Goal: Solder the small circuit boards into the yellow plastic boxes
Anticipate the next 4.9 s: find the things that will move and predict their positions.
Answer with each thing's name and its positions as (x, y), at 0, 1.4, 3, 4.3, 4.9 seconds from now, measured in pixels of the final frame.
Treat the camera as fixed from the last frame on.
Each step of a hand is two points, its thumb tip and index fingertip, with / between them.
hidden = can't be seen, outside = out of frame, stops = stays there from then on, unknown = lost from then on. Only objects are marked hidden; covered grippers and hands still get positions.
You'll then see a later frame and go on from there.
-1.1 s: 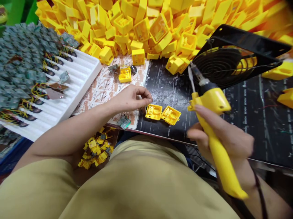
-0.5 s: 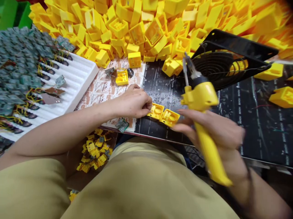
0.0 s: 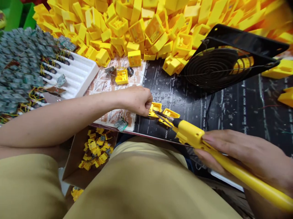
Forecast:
yellow soldering gun: hidden hidden (201, 120) (184, 140) (194, 142)
yellow plastic box: (155, 109) (155, 111) (150, 92) stops
yellow plastic box: (170, 117) (170, 117) (170, 117) (149, 115) (150, 115)
small wired circuit board: (121, 124) (121, 124) (118, 118) hidden hidden
left hand: (144, 112)/(143, 112) (144, 111)/(146, 107) (122, 110)/(123, 109) (140, 110)/(141, 111) (141, 112)/(140, 111)

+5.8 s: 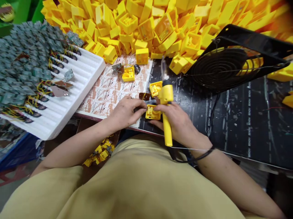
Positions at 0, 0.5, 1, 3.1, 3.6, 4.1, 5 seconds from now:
yellow soldering gun: (166, 102) (178, 120) (194, 143) hidden hidden hidden (182, 99)
yellow plastic box: (156, 89) (156, 89) (156, 89) (150, 96) hidden hidden hidden
yellow plastic box: (128, 74) (128, 74) (128, 74) (128, 74) (128, 74) (128, 74) (144, 103)
yellow plastic box: (142, 57) (142, 57) (142, 57) (142, 57) (144, 52) (151, 108) (162, 112)
small wired circuit board: (117, 68) (117, 68) (117, 68) (117, 68) (117, 68) (117, 68) (132, 89)
left hand: (144, 109)/(146, 110) (147, 113)/(147, 115) (146, 113)/(146, 115) (140, 103)/(145, 98) (149, 65)/(150, 43) (150, 112)/(158, 96) (139, 104)/(136, 104)

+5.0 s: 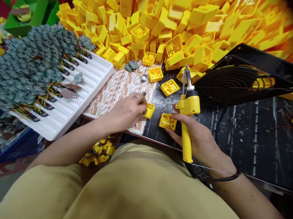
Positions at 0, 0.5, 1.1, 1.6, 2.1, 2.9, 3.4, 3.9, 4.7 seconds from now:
yellow soldering gun: (189, 111) (196, 114) (200, 116) (191, 115) (161, 113) (199, 121) hidden hidden (187, 143)
yellow plastic box: (149, 110) (152, 114) (143, 110) (156, 124) (151, 124) (153, 120) stops
yellow plastic box: (168, 122) (172, 122) (177, 124) (175, 127) (173, 125) (170, 124) stops
small wired circuit board: (139, 97) (148, 112) hidden hidden (131, 108) (135, 122) hidden hidden hidden
left hand: (144, 110)/(141, 110) (152, 121)/(155, 103) (136, 108)/(137, 110) (142, 104)/(148, 102) (134, 103)/(136, 102) (142, 114)/(145, 115) (145, 114)/(146, 116) stops
right hand: (168, 129)/(171, 116) (173, 130)/(178, 118) (175, 132)/(184, 117) (169, 132)/(173, 119) (155, 130)/(152, 122) (172, 133)/(176, 127) unknown

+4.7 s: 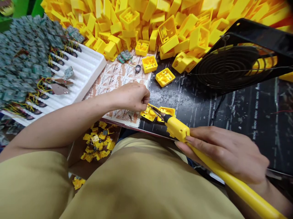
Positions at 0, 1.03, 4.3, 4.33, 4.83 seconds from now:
yellow soldering gun: (182, 132) (198, 124) (176, 140) (177, 140) (190, 135)
left hand: (142, 106)/(143, 108) (143, 106)/(144, 100) (139, 114)/(139, 115) stops
right hand: (179, 142)/(186, 143) (193, 133)/(213, 112) (182, 154)/(184, 146) (183, 153)/(186, 144) (189, 151)/(192, 146)

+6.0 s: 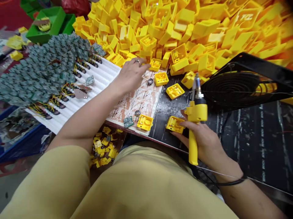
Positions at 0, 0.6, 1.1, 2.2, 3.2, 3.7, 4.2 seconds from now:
yellow soldering gun: (196, 119) (208, 103) (205, 103) (235, 106) (215, 119) (218, 126) (236, 151)
small wired circuit board: (154, 91) (163, 109) (177, 109) (192, 122) (174, 119) hidden hidden
left hand: (142, 80)/(149, 75) (168, 94)/(168, 98) (157, 98)/(154, 99) (173, 104)/(175, 90) (180, 100)/(181, 106) (165, 117)/(164, 117) (165, 114)/(165, 115)
right hand: (176, 132)/(179, 125) (167, 125)/(186, 111) (178, 118)/(187, 112) (201, 123)/(216, 116) (178, 133)/(196, 124) (188, 141)/(193, 132) (227, 162)/(253, 148)

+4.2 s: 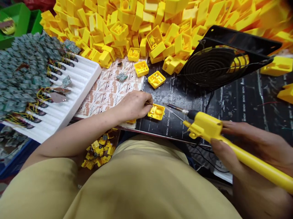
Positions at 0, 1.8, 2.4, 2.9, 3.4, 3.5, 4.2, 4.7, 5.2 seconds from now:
yellow soldering gun: (210, 130) (198, 133) (191, 132) (191, 130) (207, 93) (210, 85) (183, 89) (176, 97) (183, 95)
yellow plastic box: (131, 122) (131, 122) (131, 122) (131, 122) (131, 122) (131, 122) (127, 121) (124, 120) hidden
yellow plastic box: (157, 79) (157, 79) (157, 79) (157, 79) (157, 79) (157, 79) (176, 102) (168, 108) (166, 107)
left hand: (149, 105)/(149, 106) (147, 111)/(145, 113) (148, 113)/(146, 114) (149, 113)/(146, 114) (149, 113)/(146, 113) (148, 113)/(146, 113) (154, 117)/(163, 100) (125, 131)/(135, 120) (149, 75)/(146, 60)
right hand: (204, 142)/(221, 124) (200, 142)/(205, 135) (191, 142)/(199, 140) (196, 143)/(200, 141) unknown

